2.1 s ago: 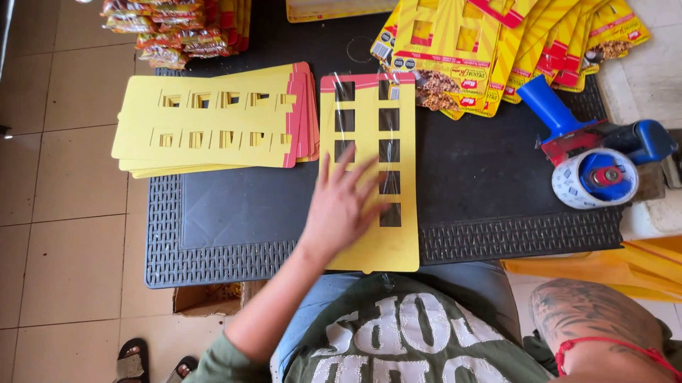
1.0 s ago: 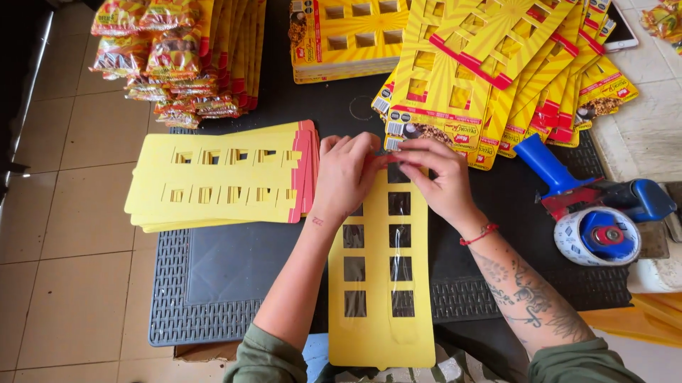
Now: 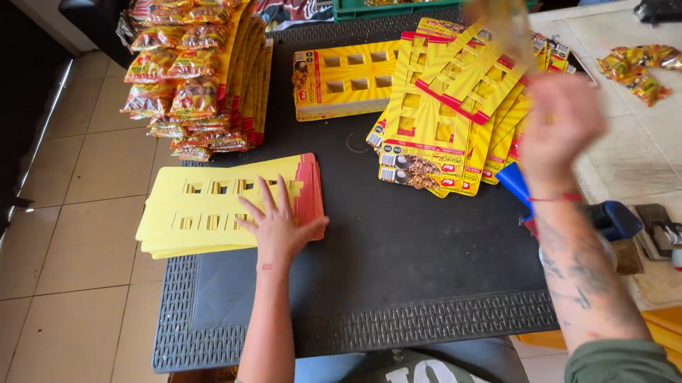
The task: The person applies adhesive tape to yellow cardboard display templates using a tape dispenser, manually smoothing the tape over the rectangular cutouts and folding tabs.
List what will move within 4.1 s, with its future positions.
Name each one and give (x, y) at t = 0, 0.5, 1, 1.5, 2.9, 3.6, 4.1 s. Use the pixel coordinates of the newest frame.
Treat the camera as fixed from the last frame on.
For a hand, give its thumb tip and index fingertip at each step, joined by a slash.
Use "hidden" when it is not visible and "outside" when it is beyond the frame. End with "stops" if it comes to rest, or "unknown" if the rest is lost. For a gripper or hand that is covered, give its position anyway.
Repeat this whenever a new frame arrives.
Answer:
blue and red tape dispenser: (538, 213) (556, 232) (616, 242) (557, 256) (602, 303) (641, 254) (607, 240)
yellow cardboard template with cutouts: (505, 37) (451, 117) stops
yellow cardboard template with cutouts: (226, 202) (224, 235) (423, 271) (450, 267) stops
left hand: (328, 215)/(278, 173) (297, 263)/(273, 219) (443, 334)/(440, 273) (442, 279)/(461, 259) (480, 274)/(479, 279) (368, 247)/(370, 253) (377, 248)/(375, 251)
right hand: (549, 93)/(540, 95) (524, 214)/(546, 209) (667, 223)/(665, 199) (608, 217)/(593, 193) (552, 232)/(595, 249) outside/(679, 217) (668, 228)/(653, 230)

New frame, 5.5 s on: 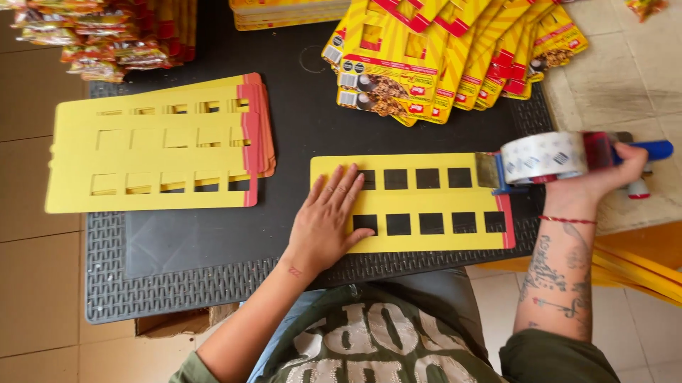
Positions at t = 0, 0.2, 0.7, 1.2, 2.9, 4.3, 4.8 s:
blue and red tape dispenser: (554, 162) (557, 156) (549, 168) (570, 169) (560, 181) (535, 179) (532, 173)
left hand: (376, 230)/(363, 174) (375, 230)/(363, 175) (373, 229)/(361, 175) (369, 230)/(358, 177) (299, 211)/(302, 218) (308, 209)/(298, 217) (309, 210)/(300, 218)
right hand: (625, 143)/(615, 154) (628, 133)/(613, 143) (606, 137)/(601, 132) (601, 137)/(587, 133) (622, 169)/(592, 160) (589, 163)/(561, 157) (587, 158)/(571, 165)

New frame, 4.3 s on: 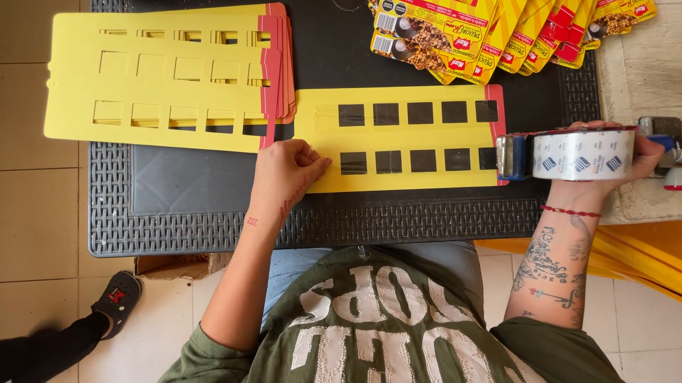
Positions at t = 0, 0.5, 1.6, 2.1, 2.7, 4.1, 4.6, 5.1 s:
blue and red tape dispenser: (570, 155) (566, 148) (558, 146) (582, 136) (643, 180) (603, 189) stops
yellow cardboard template with cutouts: (400, 138) (400, 138) (400, 138) (400, 138) (404, 141) (365, 194) (371, 179) (415, 52)
left hand: (327, 161)/(316, 169) (328, 163)/(317, 170) (432, 215)/(444, 171) (412, 216)/(413, 155) (395, 171)/(377, 108) (273, 225)/(232, 223) (258, 232)/(247, 204) (273, 165)/(241, 107)
right hand: (640, 141)/(609, 132) (641, 134)/(618, 142) (641, 135)/(621, 139) (677, 120)/(662, 135) (673, 122)/outside (482, 160)/(489, 151) (507, 159)/(496, 160) outside

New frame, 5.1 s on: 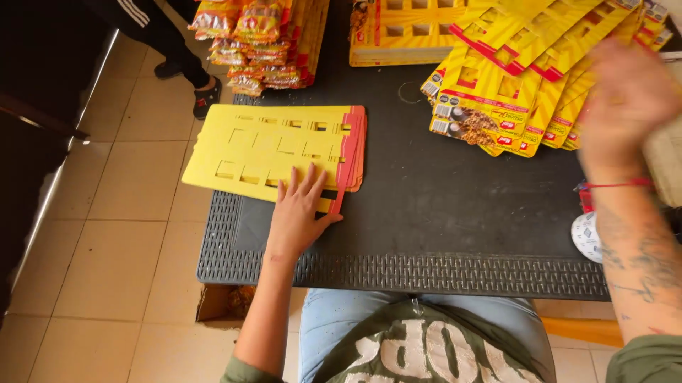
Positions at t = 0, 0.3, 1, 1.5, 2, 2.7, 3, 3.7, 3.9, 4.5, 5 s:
blue and red tape dispenser: (588, 226) (588, 226) outside (618, 270) (650, 282) outside (657, 243) (638, 232) (635, 229) (638, 232) (642, 234)
yellow cardboard template with cutouts: (463, 134) (483, 81) stops
yellow cardboard template with cutouts: (272, 157) (261, 168) (421, 226) (464, 242) stops
left hand: (343, 215)/(324, 170) (332, 204)/(326, 196) (459, 257)/(446, 210) (461, 234)/(467, 208) (447, 220)/(447, 229) (393, 209)/(393, 208) (400, 212)/(383, 191) (400, 204)/(374, 185) (402, 210)/(374, 187) (511, 264)/(513, 211) (510, 264)/(512, 211)
right hand: (577, 77)/(550, 78) (545, 128)/(589, 96) outside (665, 200)/(623, 176) outside/(640, 197) outside outside (677, 201)/(670, 192) (677, 200)/(668, 190) (679, 186)/(660, 185) outside/(681, 192)

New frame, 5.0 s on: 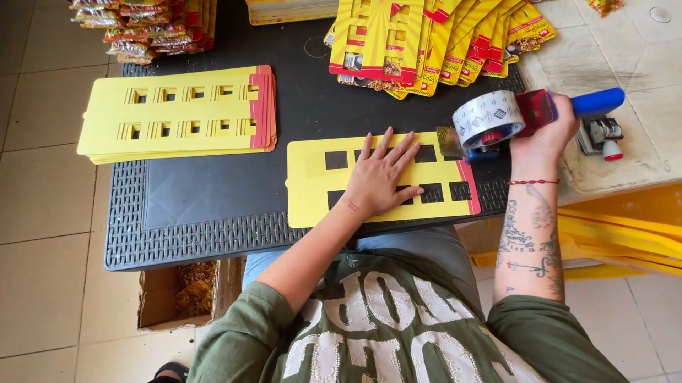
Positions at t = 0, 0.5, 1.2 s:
blue and red tape dispenser: (503, 121) (494, 127) (574, 179)
left hand: (424, 191)/(421, 143) (424, 192)/(421, 144) (445, 170)/(450, 146)
right hand: (552, 95)/(549, 102) (522, 89)/(545, 86) (583, 143)/(579, 140)

